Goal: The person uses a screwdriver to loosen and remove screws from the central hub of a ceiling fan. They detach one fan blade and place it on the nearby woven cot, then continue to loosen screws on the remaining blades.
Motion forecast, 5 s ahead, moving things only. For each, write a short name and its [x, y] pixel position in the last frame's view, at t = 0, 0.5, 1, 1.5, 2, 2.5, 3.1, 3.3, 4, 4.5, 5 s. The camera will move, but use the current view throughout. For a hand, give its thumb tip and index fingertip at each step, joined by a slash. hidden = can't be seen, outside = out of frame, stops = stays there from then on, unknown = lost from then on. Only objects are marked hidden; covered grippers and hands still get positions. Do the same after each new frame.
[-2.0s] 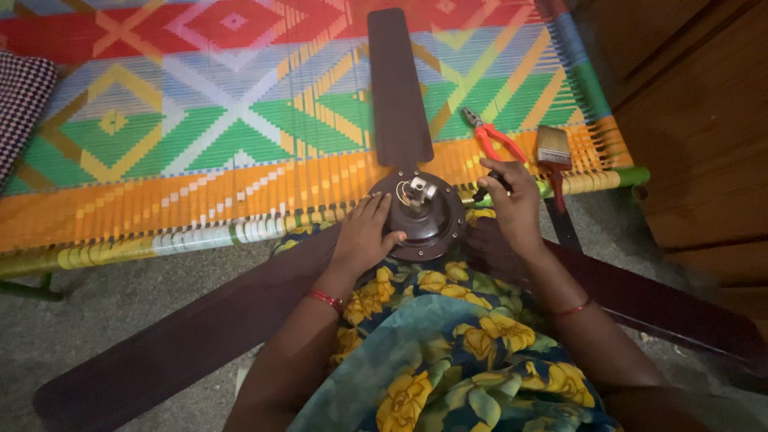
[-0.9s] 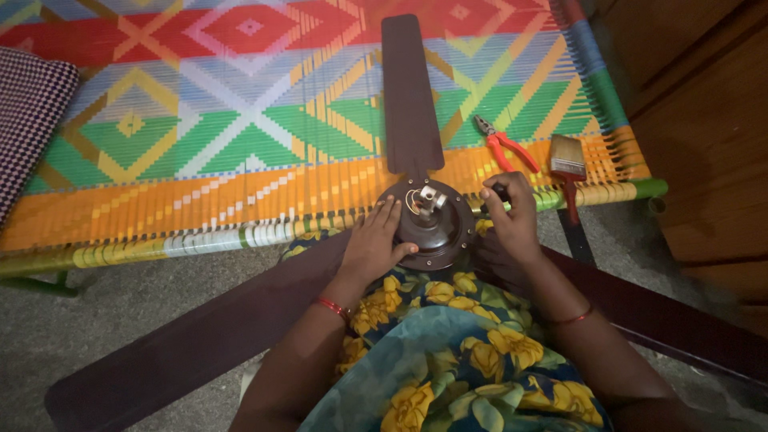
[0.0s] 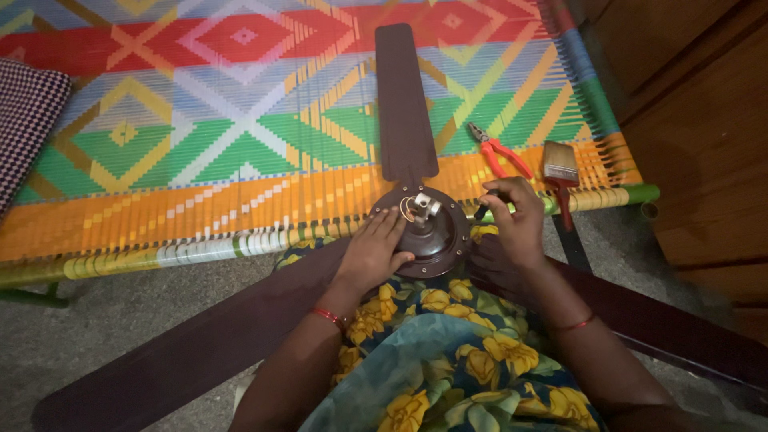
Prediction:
left hand: [414, 255]/[403, 214] [413, 256]/[408, 220] [414, 257]/[409, 222] [414, 258]/[410, 222] [415, 258]/[408, 224] [414, 258]/[410, 223] [415, 258]/[409, 224] [415, 258]/[409, 223] [415, 258]/[410, 223] [420, 244]/[420, 227] [463, 248]/[462, 243]
right hand: [485, 195]/[487, 186] [501, 197]/[494, 186] [508, 195]/[505, 179] [502, 191]/[508, 176] [500, 194]/[506, 180] [499, 193]/[507, 178] [495, 195]/[499, 183] [497, 198]/[498, 176] [488, 201]/[494, 187] [487, 203]/[493, 186] [493, 208]/[498, 186]

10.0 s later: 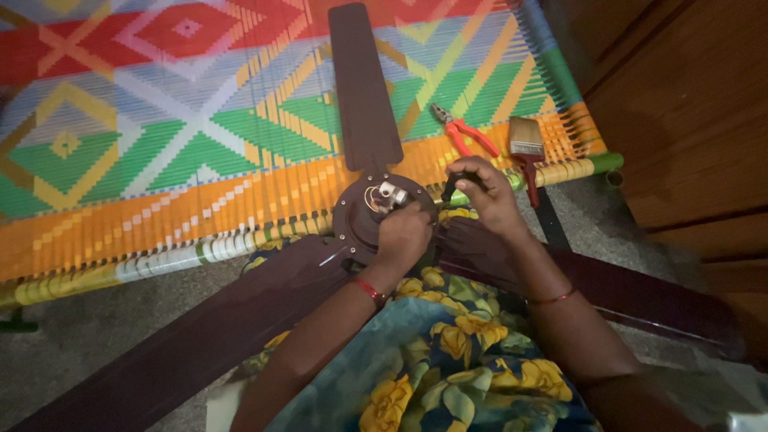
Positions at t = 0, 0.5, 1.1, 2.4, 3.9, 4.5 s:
black-handled screwdriver: [449, 190] [447, 190] [448, 196] [479, 168] hidden [479, 133]
brown three-blade ceiling fan: [385, 218] [384, 219] [382, 220] [381, 222] [391, 202] [389, 207]
left hand: [428, 226]/[428, 224] [431, 228]/[429, 218] [430, 225]/[433, 215] [428, 219]/[426, 217] [402, 213]/[409, 209] [403, 221]/[412, 212]
right hand: [456, 184]/[453, 169] [455, 189]/[448, 175] [453, 191]/[448, 181] [500, 161]/[498, 142] [451, 145]/[451, 148] [467, 145]/[467, 122]

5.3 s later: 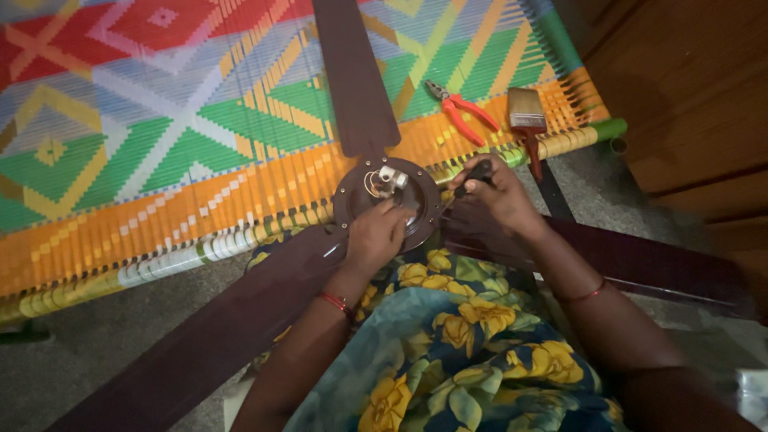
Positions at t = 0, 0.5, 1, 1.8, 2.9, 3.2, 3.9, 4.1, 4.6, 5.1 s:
black-handled screwdriver: [472, 179] [470, 180] [449, 191] [447, 179] [435, 197] [433, 196] [430, 199] [427, 197] [431, 198] [437, 203]
left hand: [403, 220]/[411, 214] [403, 223]/[412, 216] [403, 223]/[410, 216] [437, 201]/[444, 177] [438, 203]/[445, 185] [439, 203]/[440, 184] [455, 190]/[429, 188] [448, 196]/[439, 177] [434, 208]/[443, 186] [448, 217]/[445, 188]
right hand: [466, 185]/[468, 168] [465, 186]/[468, 166] [461, 165]/[448, 182] [438, 183]/[445, 163] [469, 229]/[459, 201] [469, 230]/[460, 201] [449, 238]/[437, 221] [449, 240]/[436, 224] [449, 234]/[437, 217] [449, 234]/[449, 223]

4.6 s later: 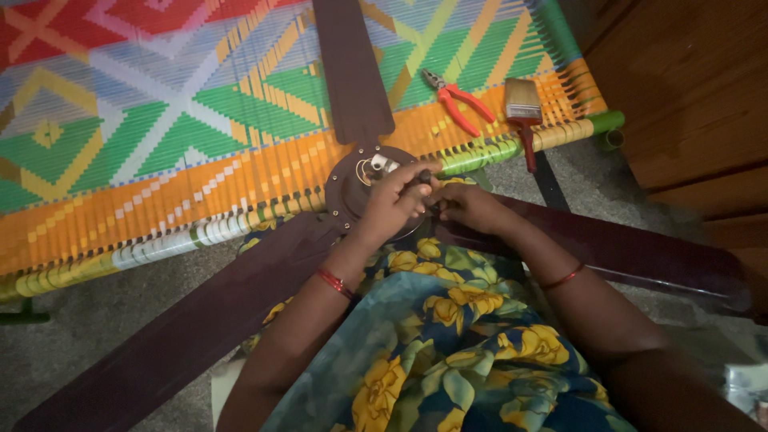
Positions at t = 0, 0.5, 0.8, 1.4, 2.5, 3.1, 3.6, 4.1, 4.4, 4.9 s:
black-handled screwdriver: [424, 179] [428, 182] [460, 159] [396, 77] [396, 63] [457, 139] [465, 168] [444, 174] [434, 186] [432, 177]
brown three-blade ceiling fan: [377, 193] [377, 194] [377, 193] [376, 191] [383, 193] [374, 185] [391, 186] [388, 190] stops
left hand: [426, 188]/[436, 167] [440, 197]/[437, 168] [436, 197]/[446, 170] [428, 199]/[432, 181] [326, 154]/[323, 145] [377, 165]/[383, 156] [357, 185]/[362, 175] [388, 194]/[392, 185] [428, 196]/[432, 188] [430, 189]/[428, 176]
right hand: [443, 217]/[431, 201] [443, 218]/[443, 207] [437, 219]/[431, 199] [435, 204]/[429, 192] [412, 102]/[409, 97] [474, 149]/[476, 141] [470, 163]/[473, 155] [443, 168]/[437, 153] [436, 179]/[430, 162] [431, 187]/[440, 167]

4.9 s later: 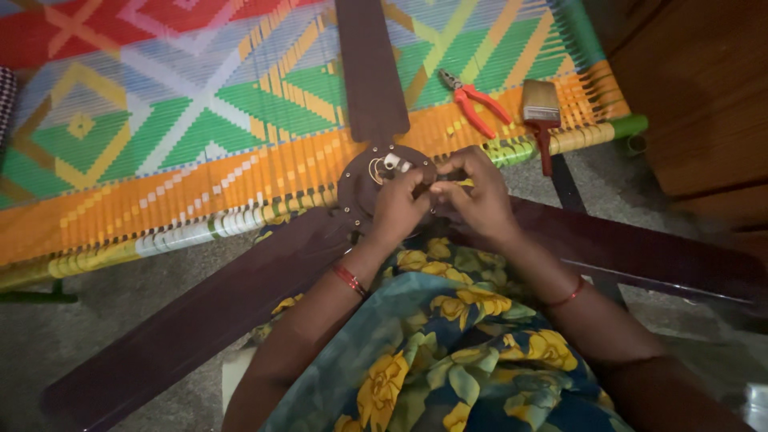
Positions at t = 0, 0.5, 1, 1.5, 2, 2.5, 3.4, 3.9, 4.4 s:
black-handled screwdriver: [432, 179] [435, 185] [424, 187] [428, 186] [420, 191] [418, 196] [427, 199] [413, 193] [414, 195]
left hand: [435, 190]/[433, 176] [437, 196]/[437, 195] [436, 195]/[422, 180] [436, 197]/[439, 188] [435, 199]/[427, 181] [434, 200]/[426, 188] [440, 196]/[433, 174] [433, 193]/[426, 179] [431, 196]/[435, 181]
right hand: [434, 188]/[444, 169] [444, 180]/[432, 170] [428, 194]/[434, 178] [440, 188]/[434, 177] [437, 192]/[429, 182] [430, 201]/[422, 183] [439, 191]/[430, 183] [430, 203]/[423, 179] [436, 189]/[426, 174]

